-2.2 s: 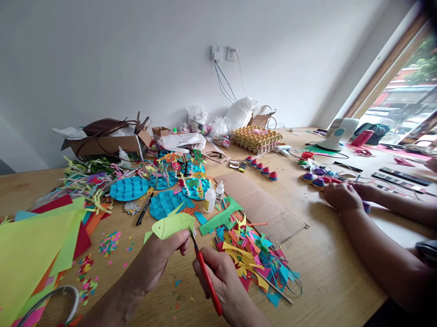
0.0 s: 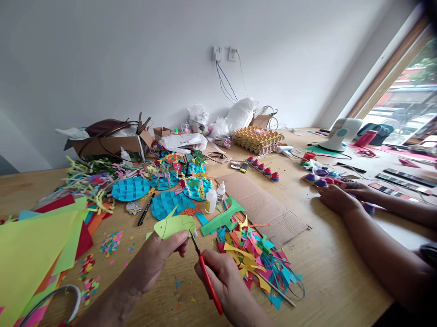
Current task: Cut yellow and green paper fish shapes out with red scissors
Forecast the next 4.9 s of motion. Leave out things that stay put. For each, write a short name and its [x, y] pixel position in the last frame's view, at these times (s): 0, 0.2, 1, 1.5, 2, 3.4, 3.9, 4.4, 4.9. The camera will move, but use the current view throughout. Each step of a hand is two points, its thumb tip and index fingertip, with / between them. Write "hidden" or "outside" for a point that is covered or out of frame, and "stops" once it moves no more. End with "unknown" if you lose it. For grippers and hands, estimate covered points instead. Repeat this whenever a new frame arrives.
red-handled scissors: [206, 272] [206, 272] [212, 275] [214, 274] [214, 274] [215, 275] [214, 276] [214, 277] [217, 282]
light green paper fish: [174, 226] [176, 231] [186, 248] [192, 250] [193, 250] [195, 254] [193, 256] [192, 258] [194, 260]
left hand: [188, 229]/[186, 244] [175, 219]/[182, 221] [194, 231]/[186, 244] [198, 231]/[195, 242] [201, 230]/[201, 239] [205, 233]/[203, 244] [202, 233]/[202, 239] [202, 235]/[202, 241] [209, 237]/[204, 248]
right hand: [194, 262]/[209, 280] [195, 264]/[212, 281] [200, 260]/[202, 285] [203, 258]/[202, 284] [204, 257]/[203, 283] [200, 263]/[209, 283] [200, 264]/[210, 283] stops

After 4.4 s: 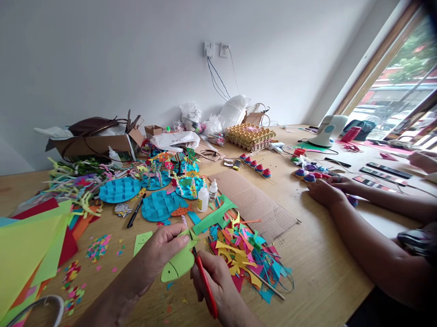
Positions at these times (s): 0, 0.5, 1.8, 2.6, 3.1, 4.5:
red-handled scissors: [203, 277] [207, 281] [212, 288] [220, 272] [211, 274] [211, 275]
light green paper fish: [180, 260] [181, 262] [172, 271] [190, 237] [180, 231] [180, 233]
left hand: [191, 235]/[191, 241] [197, 237]/[192, 248] [194, 258]/[185, 263] [190, 229]/[193, 233] [198, 229]/[194, 232] [197, 233]/[195, 234]
right hand: [190, 264]/[199, 284] [193, 266]/[201, 289] [201, 283]/[214, 302] [206, 254]/[209, 282] [199, 254]/[200, 280] [199, 261]/[206, 284]

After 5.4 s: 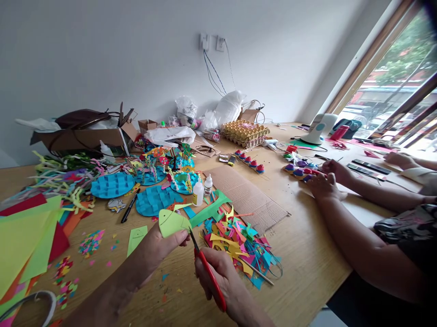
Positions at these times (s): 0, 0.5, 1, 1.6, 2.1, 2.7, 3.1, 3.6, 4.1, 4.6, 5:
light green paper fish: [173, 223] [173, 223] [174, 221] [174, 221] [177, 220] [178, 224] [178, 225] [179, 224] [180, 223] stops
left hand: [187, 231]/[188, 236] [188, 233]/[187, 238] [188, 233]/[186, 238] [188, 235]/[186, 239] [188, 232]/[185, 236] [187, 239]/[182, 245] [186, 240]/[182, 245] [187, 238]/[181, 243] [186, 235]/[179, 242] [184, 238]/[178, 244] [183, 238]/[180, 245]
right hand: [195, 263]/[203, 279] [196, 266]/[203, 282] [195, 265]/[203, 281] [194, 263]/[208, 280] [195, 260]/[208, 279] [195, 266]/[210, 286] [194, 267]/[211, 284] [194, 266]/[209, 284] [192, 267]/[211, 283] [192, 269]/[208, 286] [192, 266]/[212, 282]

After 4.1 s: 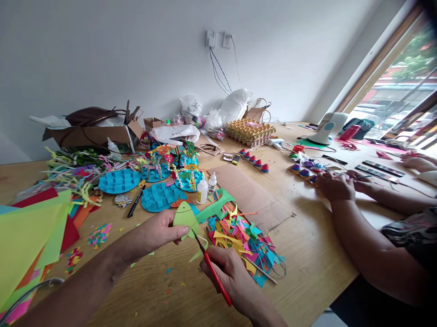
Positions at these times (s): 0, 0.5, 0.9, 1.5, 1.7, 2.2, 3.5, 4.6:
light green paper fish: [186, 219] [186, 221] [187, 222] [187, 222] [188, 222] [188, 222] [187, 222] [193, 224]
left hand: [191, 230]/[184, 237] [190, 233]/[184, 238] [189, 233]/[185, 239] [190, 233]/[187, 239] [190, 234]/[187, 239] [190, 233]/[184, 239] [192, 233]/[186, 240] [197, 225]/[192, 228]
right hand: [197, 261]/[215, 277] [197, 264]/[212, 280] [197, 260]/[216, 277] [198, 261]/[217, 279] [197, 260]/[216, 277] [197, 261]/[216, 276] [197, 262]/[217, 276] [204, 251]/[198, 275]

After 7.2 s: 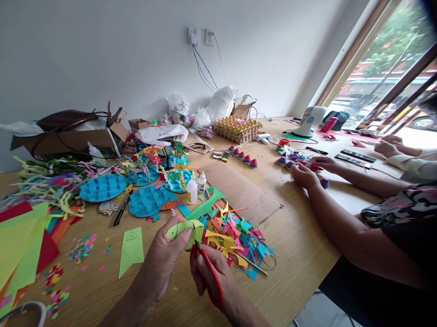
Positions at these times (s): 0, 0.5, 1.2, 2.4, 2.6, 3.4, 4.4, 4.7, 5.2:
light green paper fish: [186, 229] [189, 230] [189, 231] [185, 232] [186, 233] [185, 235] [184, 236] [184, 237] [182, 242]
left hand: [196, 229]/[191, 229] [197, 228]/[194, 228] [199, 229]/[194, 234] [195, 231]/[191, 236] [196, 233]/[192, 238] [194, 232]/[191, 237] [193, 233]/[189, 239] [191, 235]/[187, 244] [190, 239]/[187, 245]
right hand: [196, 252]/[194, 275] [196, 252]/[196, 273] [200, 252]/[197, 276] [193, 252]/[195, 277] [195, 252]/[195, 277] [193, 254]/[193, 278] [192, 255]/[195, 279] [192, 257]/[195, 282] [192, 261]/[198, 286]

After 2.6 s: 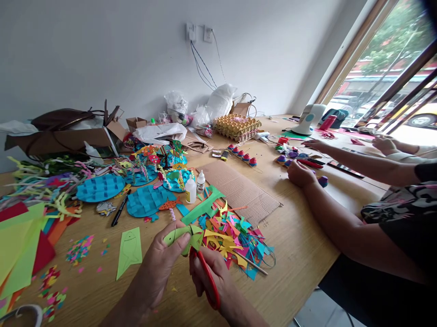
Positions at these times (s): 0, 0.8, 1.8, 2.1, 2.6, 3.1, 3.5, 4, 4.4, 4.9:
red-handled scissors: [205, 273] [203, 274] [204, 275] [205, 276] [204, 277] [204, 278] [204, 279] [214, 289] [232, 281] [233, 281]
light green paper fish: [184, 233] [183, 236] [182, 237] [182, 238] [181, 243] [177, 247] [178, 250] [182, 258] [153, 254] [80, 257]
left hand: [194, 234]/[190, 238] [192, 233]/[189, 238] [191, 233]/[187, 240] [190, 236]/[185, 245] [188, 240]/[185, 246] [186, 246]/[180, 249] [186, 250]/[180, 251] [193, 262]/[184, 262] [166, 255]/[154, 259] [88, 263]/[86, 257]
right hand: [193, 253]/[194, 278] [192, 255]/[192, 279] [191, 256]/[194, 281] [191, 258]/[194, 283] [190, 262]/[197, 287] [187, 268]/[200, 291] [188, 275]/[205, 294] [199, 284]/[218, 302] [215, 268]/[224, 292] [218, 271]/[228, 290]

